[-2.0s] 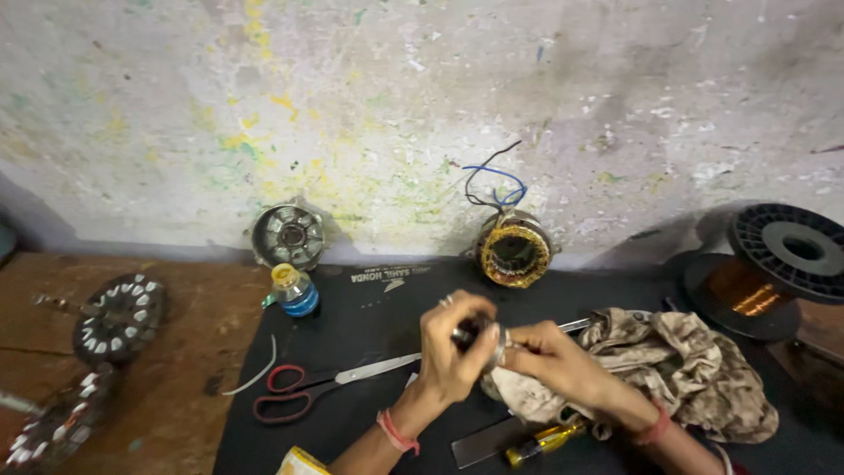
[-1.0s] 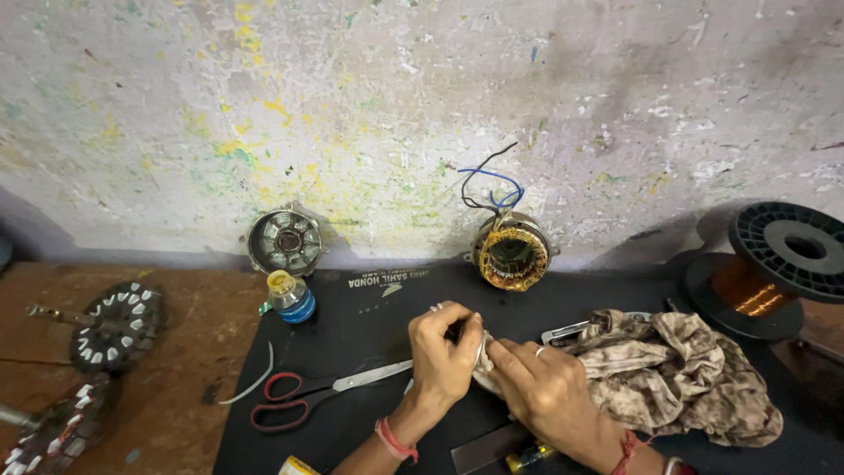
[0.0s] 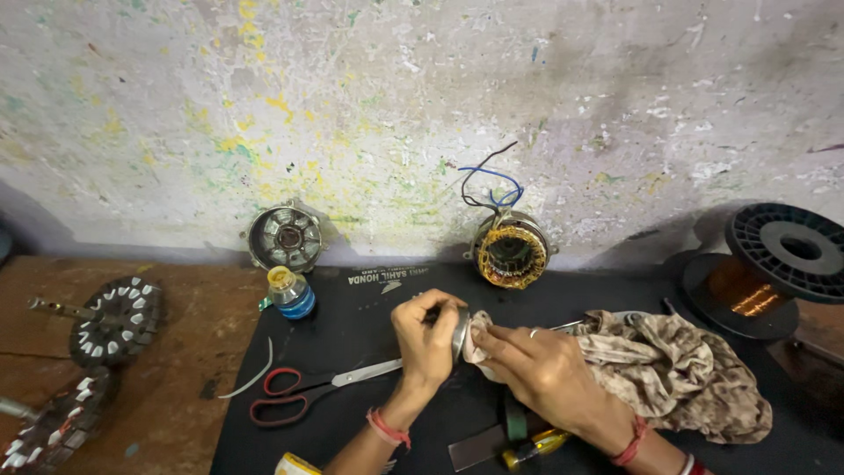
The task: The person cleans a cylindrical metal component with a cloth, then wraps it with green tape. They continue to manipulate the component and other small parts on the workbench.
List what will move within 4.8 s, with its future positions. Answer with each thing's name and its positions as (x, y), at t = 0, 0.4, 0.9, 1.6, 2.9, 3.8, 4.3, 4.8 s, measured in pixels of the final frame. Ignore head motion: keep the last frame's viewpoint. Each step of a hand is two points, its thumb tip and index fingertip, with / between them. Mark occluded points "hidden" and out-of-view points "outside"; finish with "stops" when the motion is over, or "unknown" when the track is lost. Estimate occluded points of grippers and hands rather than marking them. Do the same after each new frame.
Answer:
cylindrical metal rotor with shaft: (456, 332) (457, 331) (460, 333) (467, 338) (440, 331) (434, 326) (442, 335) (464, 347)
stained beige cloth: (666, 373) (668, 372) (664, 373) (667, 375) (677, 373) (638, 363) (660, 371) (662, 381)
left hand: (451, 305)/(460, 305) (452, 303)/(457, 304) (454, 307)/(461, 308) (466, 327)/(467, 315) (426, 304)/(442, 313) (423, 304)/(432, 298) (433, 310)/(440, 307) (461, 325)/(463, 319)
right hand: (490, 362)/(485, 336) (532, 317)/(516, 314) (478, 357)/(484, 347) (507, 342)/(498, 352) (528, 341)/(517, 314) (615, 262)/(583, 263) (504, 366)/(503, 340) (493, 368)/(494, 365)

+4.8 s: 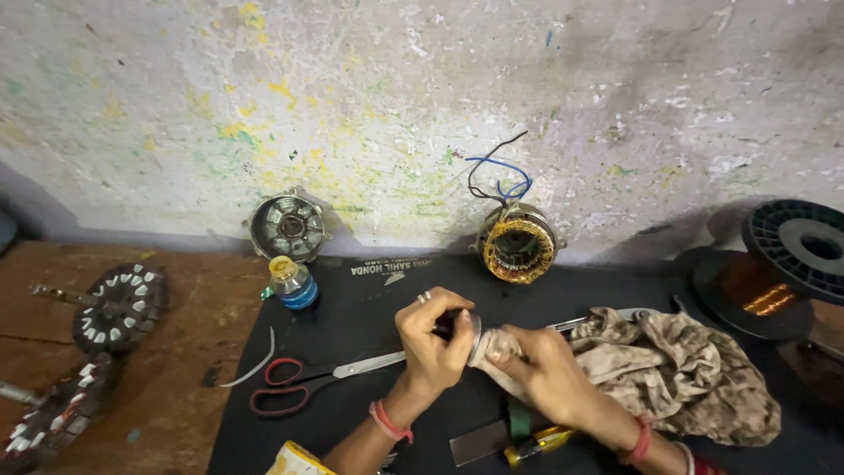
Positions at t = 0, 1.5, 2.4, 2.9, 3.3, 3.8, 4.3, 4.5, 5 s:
cylindrical metal rotor with shaft: (467, 335) (441, 315) (466, 331) (489, 302) (466, 298) (488, 321) (481, 325) stops
stained beige cloth: (670, 373) (683, 363) (683, 363) (683, 363) (683, 363) (662, 355) (669, 374) (663, 368) (660, 351)
left hand: (463, 313)/(466, 307) (426, 284)/(455, 299) (474, 311)/(466, 294) (514, 336)/(496, 275) (503, 323)/(482, 275) (492, 334)/(496, 300) (469, 340)/(484, 298) (468, 340)/(483, 299) (494, 360)/(476, 305)
right hand: (496, 357)/(497, 354) (502, 360)/(501, 311) (491, 360)/(490, 343) (516, 328)/(500, 343) (545, 317)/(544, 305) (644, 284)/(657, 269) (612, 335)/(631, 310) (621, 298)/(636, 289) (667, 264)/(662, 280)

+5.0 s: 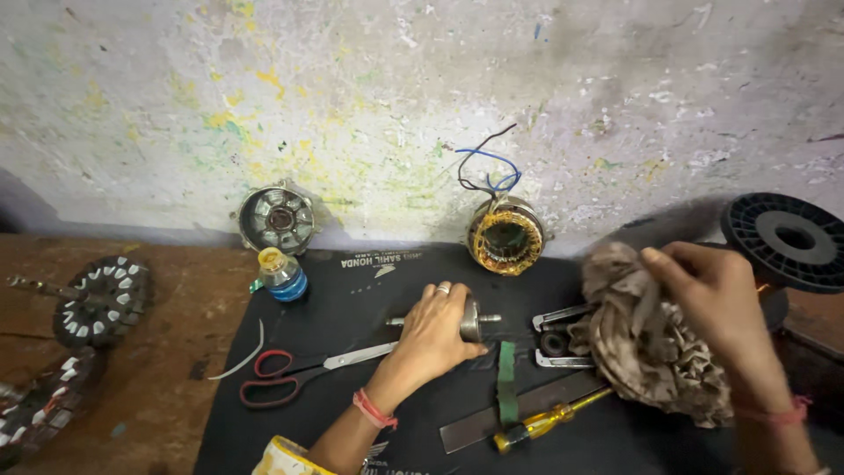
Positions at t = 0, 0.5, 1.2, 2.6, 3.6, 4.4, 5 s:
cylindrical metal rotor with shaft: (467, 319) (470, 321) (482, 323) (493, 335) (475, 312) (462, 318) (461, 319)
stained beige cloth: (644, 340) (660, 353) (663, 361) (651, 359) (697, 362) (707, 349) (707, 349)
green abrasive tape strip: (506, 380) (506, 380) (506, 380) (506, 380) (506, 380) (506, 380) (519, 326)
left hand: (482, 352)/(465, 297) (488, 349)/(482, 305) (503, 352)/(499, 298) (487, 328)/(516, 282) (492, 337)/(489, 276) (479, 353)/(474, 284) (500, 322)/(495, 304)
right hand: (651, 257)/(646, 273) (511, 343)/(498, 323) (503, 333)/(510, 319) (511, 318)/(520, 338) (670, 300)/(668, 287) (516, 421)/(485, 367) (522, 330)/(515, 343)

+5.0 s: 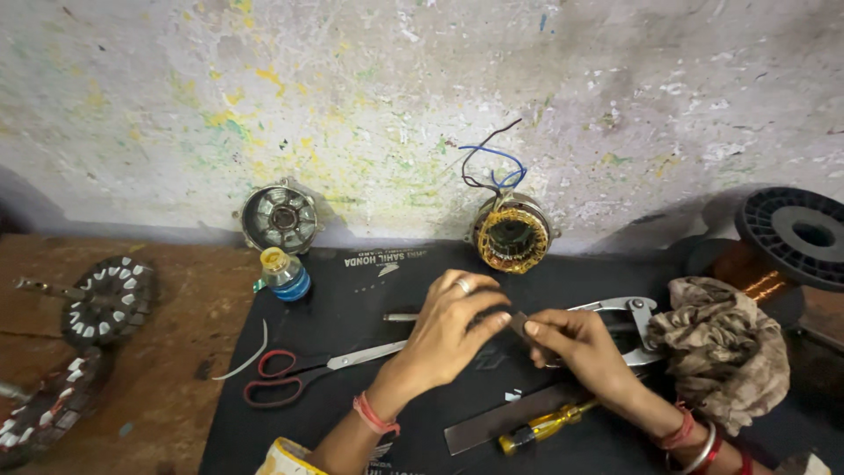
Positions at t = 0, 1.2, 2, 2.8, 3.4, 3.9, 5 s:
cylindrical metal rotor with shaft: (466, 321) (466, 321) (484, 326) stops
green abrasive tape strip: (525, 329) (548, 330) (555, 307) (536, 309) (509, 331) stops
left hand: (507, 321)/(502, 302) (493, 302)/(491, 288) (491, 354)/(501, 304) (504, 354)/(494, 286) (495, 357)/(494, 296) stops
right hand: (530, 327)/(523, 341) (555, 312)/(547, 314) (540, 315)/(556, 291) (528, 317)/(545, 302) (522, 344)/(517, 332) (523, 319)/(540, 296) (516, 350)/(508, 321)

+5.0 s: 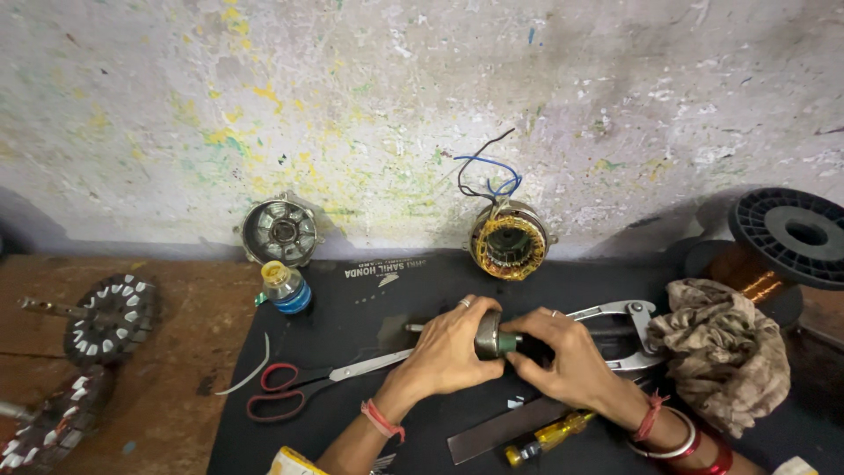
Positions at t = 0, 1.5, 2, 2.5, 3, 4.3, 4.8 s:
cylindrical metal rotor with shaft: (485, 336) (462, 328) (466, 335) (461, 332) (466, 339) (463, 337) (459, 332)
green abrasive tape strip: (506, 342) (477, 337) (478, 341) (483, 342) (478, 340) (472, 341) (480, 346)
left hand: (498, 365)/(494, 311) (462, 303)/(466, 310) (463, 304)/(467, 311) (470, 313)/(466, 318) (461, 305)/(464, 314) (460, 301)/(462, 309) (468, 312)/(467, 316)
right hand: (515, 360)/(506, 330) (480, 347)/(488, 339) (484, 352)/(479, 335) (482, 356)/(485, 340) (479, 350)/(481, 334) (480, 352)/(477, 331) (478, 353)/(480, 343)

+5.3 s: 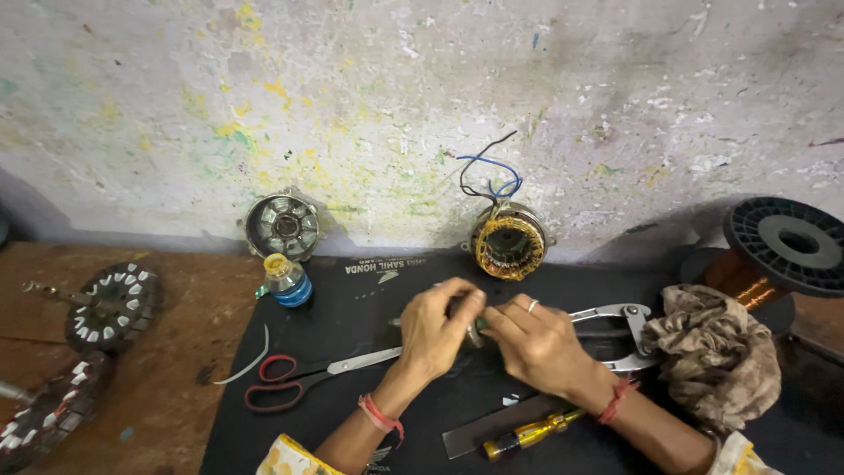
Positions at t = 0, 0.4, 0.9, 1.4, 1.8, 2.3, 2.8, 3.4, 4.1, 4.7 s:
cylindrical metal rotor with shaft: (467, 321) (468, 325) (469, 290) (471, 297) (467, 317) stops
green abrasive tape strip: (481, 323) (477, 324) (490, 312) (484, 339) (476, 322) (483, 323) (483, 347) (483, 348) (486, 324) (486, 327)
left hand: (479, 295)/(475, 295) (465, 285)/(462, 318) (479, 276)/(472, 277) (470, 284)/(474, 288) (469, 289)/(475, 298) stops
right hand: (495, 332)/(490, 312) (496, 330)/(487, 308) (485, 302)/(483, 302) (480, 312)/(479, 319) (482, 333)/(489, 324) (482, 333)/(494, 324) (482, 324)/(490, 332) (477, 321)/(484, 342) (491, 333)/(495, 322) (489, 338)/(500, 331)

